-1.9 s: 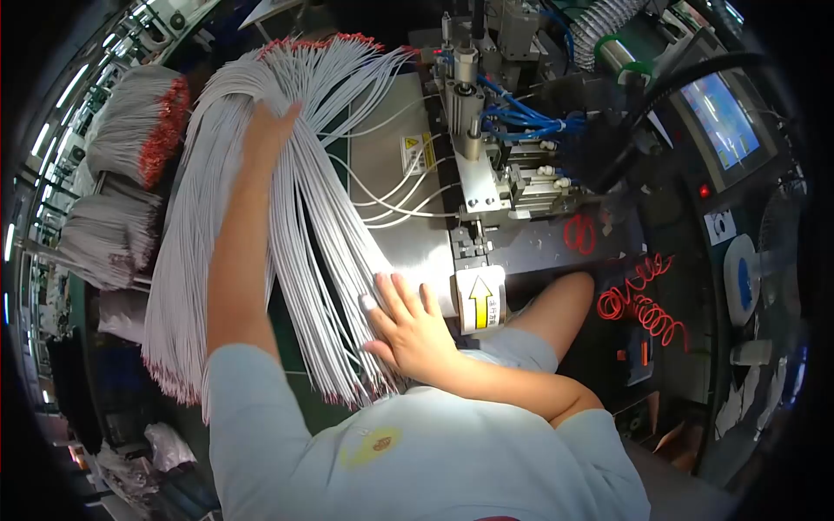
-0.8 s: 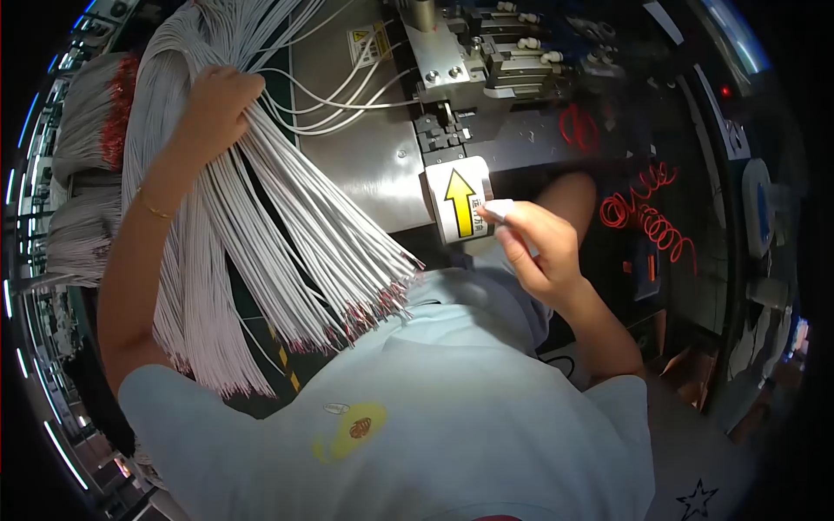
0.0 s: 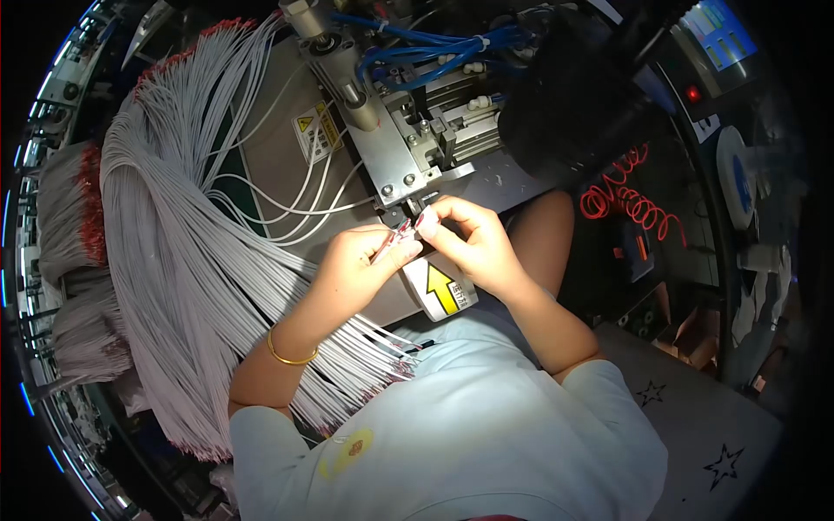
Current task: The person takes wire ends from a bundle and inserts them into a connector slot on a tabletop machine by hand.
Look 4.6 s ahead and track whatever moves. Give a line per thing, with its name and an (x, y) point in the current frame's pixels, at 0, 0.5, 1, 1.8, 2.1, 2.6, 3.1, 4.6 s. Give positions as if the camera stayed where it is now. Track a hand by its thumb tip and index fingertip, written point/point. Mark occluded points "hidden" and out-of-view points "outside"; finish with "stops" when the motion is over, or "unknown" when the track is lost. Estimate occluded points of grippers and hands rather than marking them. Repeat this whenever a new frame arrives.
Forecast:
small bunch of white wires: (388, 244) (386, 232) (383, 255) (391, 236) (401, 269) (404, 266) (383, 242) (383, 259)
left hand: (411, 246)/(407, 253) (411, 241)/(409, 248) (406, 251)/(398, 257) (387, 245)/(382, 238) (403, 264)/(404, 247) (412, 267)/(417, 240) (406, 255)/(392, 261) (409, 256)/(403, 260)
right hand: (420, 232)/(419, 227) (418, 237)/(417, 231) (418, 250)/(424, 242) (440, 202)/(449, 212) (439, 208)/(445, 215) (440, 207)/(445, 209) (421, 235)/(431, 227) (423, 252)/(421, 242)

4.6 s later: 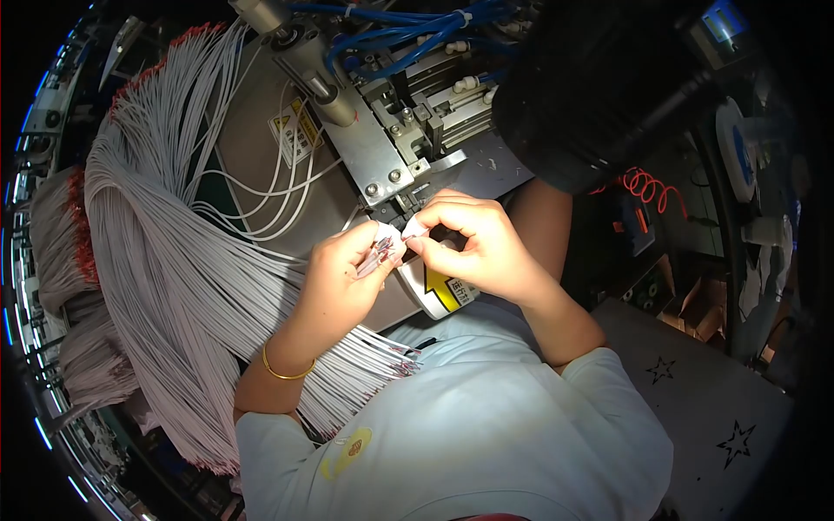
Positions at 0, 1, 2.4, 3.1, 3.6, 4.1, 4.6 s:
small bunch of white wires: (373, 258) (379, 244) (402, 269) (374, 231) (379, 240) (376, 246) (379, 229)
left hand: (401, 251)/(395, 257) (386, 250)/(379, 245) (400, 276)/(405, 247) (403, 244)/(391, 240) (404, 238)/(384, 238) (405, 248)/(395, 253) (387, 237)/(379, 232)
right hand: (416, 247)/(413, 236) (434, 203)/(442, 212) (426, 197)/(431, 198) (427, 205)/(436, 201) (412, 231)/(417, 221) (421, 241)/(425, 233) (434, 199)/(438, 204)

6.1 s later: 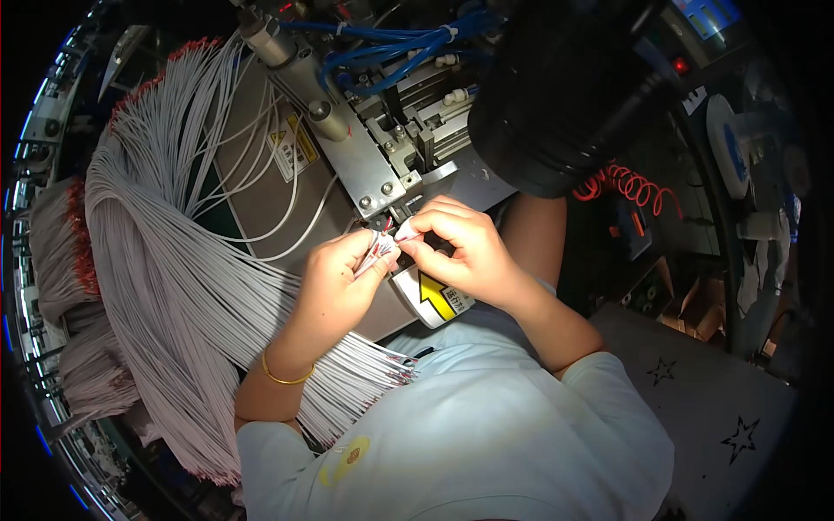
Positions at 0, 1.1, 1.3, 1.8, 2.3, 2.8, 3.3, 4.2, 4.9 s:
small bunch of white wires: (374, 253) (374, 262) (372, 263) (360, 250) (374, 243) (397, 270) (398, 271) (363, 249) (371, 260)
left hand: (393, 252)/(393, 255) (394, 262)/(392, 262) (397, 259)/(390, 259) (381, 253)/(374, 258) (383, 252)/(369, 252) (402, 280)/(399, 260) (406, 279)/(404, 253) (391, 251)/(371, 259) (399, 253)/(389, 267)
right hand: (408, 246)/(409, 235) (412, 253)/(417, 248) (408, 237)/(412, 238) (423, 227)/(431, 230) (423, 210)/(435, 220) (423, 210)/(430, 213) (427, 212)/(428, 209) (426, 212)/(431, 212) (408, 245)/(413, 238)

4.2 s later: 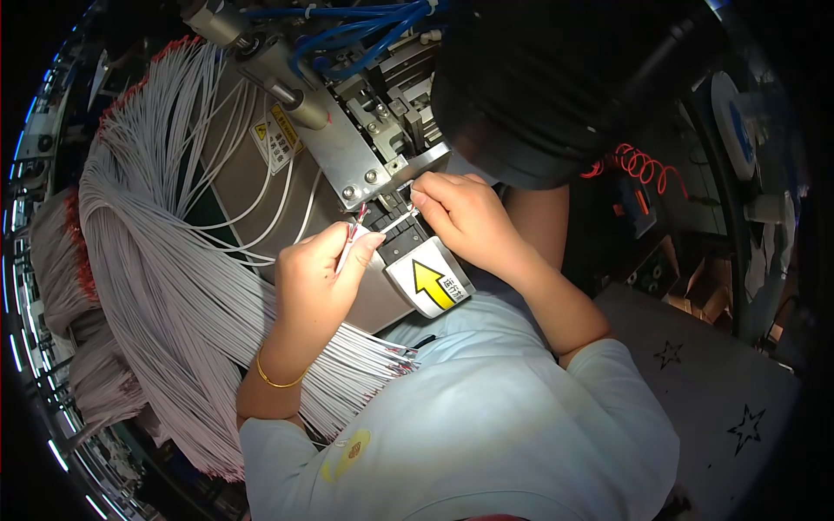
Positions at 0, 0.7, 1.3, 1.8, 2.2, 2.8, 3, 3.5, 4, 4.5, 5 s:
small bunch of white wires: (352, 241) (360, 253) (361, 254) (360, 257) (362, 257) (359, 262) (364, 262) (372, 256) (390, 269) (389, 267) (367, 240)
left hand: (380, 243)/(361, 251) (389, 244)/(380, 258) (390, 250)/(394, 260) (391, 251)/(395, 260) (392, 248)/(395, 255) (386, 251)/(376, 260) (388, 251)/(374, 255) (369, 247)/(357, 246) (405, 263)/(394, 254) (405, 261)/(395, 248) (388, 239)/(384, 239)
right hand: (418, 199)/(423, 198) (398, 236)/(403, 227) (400, 245)/(401, 239) (400, 244)/(401, 236) (402, 246)/(405, 238) (397, 229)/(405, 228) (406, 218)/(412, 219) (415, 198)/(425, 203) (416, 199)/(421, 196) (419, 199)/(422, 197) (424, 210)/(432, 209)

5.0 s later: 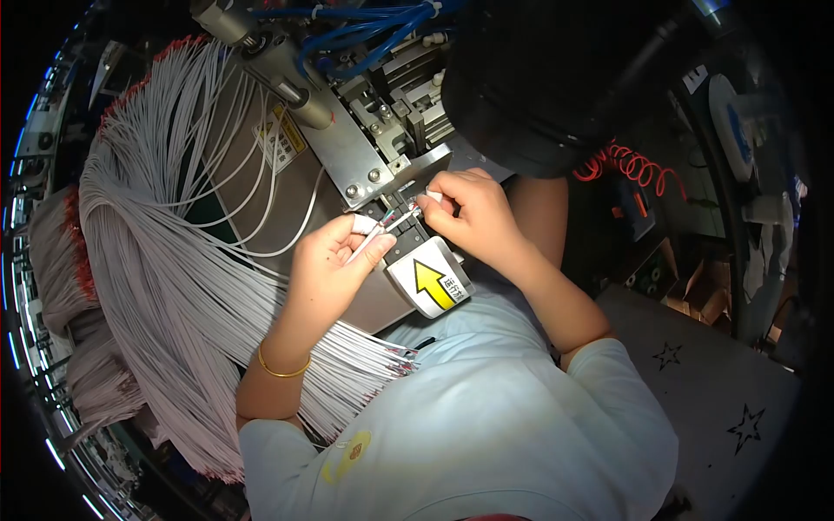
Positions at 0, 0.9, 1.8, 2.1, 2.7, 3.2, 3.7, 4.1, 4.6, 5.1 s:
small bunch of white wires: (369, 240) (369, 256) (370, 248) (372, 249) (394, 264) (394, 265) (394, 262) (381, 242) (354, 243) (367, 238)
left hand: (391, 238)/(386, 239) (393, 251)/(393, 258) (380, 246)/(373, 244) (373, 244)/(364, 245) (407, 266)/(395, 249) (408, 264)/(396, 245) (414, 257)/(395, 244) (404, 251)/(385, 246) (373, 255)/(357, 261) (380, 252)/(371, 254)
right hand: (425, 210)/(433, 209) (400, 246)/(403, 241) (424, 199)/(435, 208) (414, 195)/(428, 205) (416, 198)/(423, 202) (421, 201)/(422, 200) (426, 203)/(428, 200) (421, 202)/(427, 207) (431, 190)/(439, 193) (412, 237)/(418, 228)

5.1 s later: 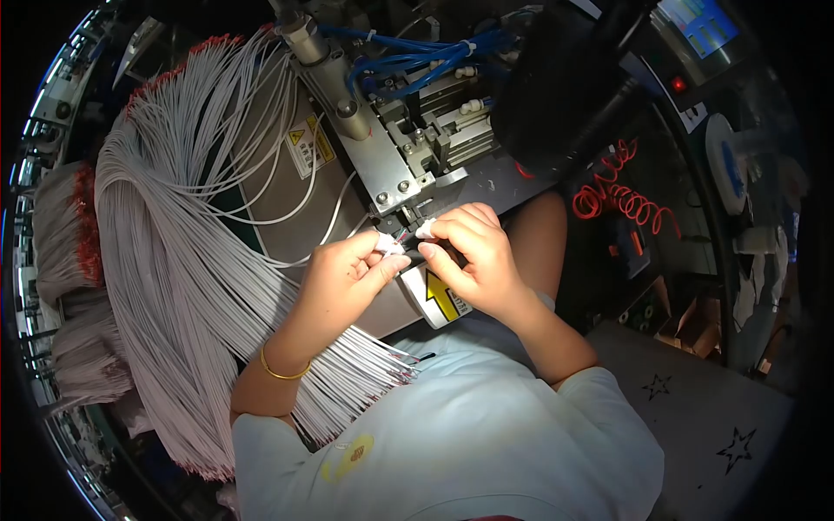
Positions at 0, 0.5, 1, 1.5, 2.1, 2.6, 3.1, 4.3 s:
black work lamp: (563, 98) (563, 98) hidden hidden hidden hidden (570, 91) (571, 71)
right hand: (430, 247)/(437, 240) (696, 299)/(629, 139) (737, 224)/(684, 113) (734, 230)/(677, 114) (740, 259)/(686, 134) (758, 274)/(722, 167) (599, 207)/(535, 53) (464, 217)/(465, 194)

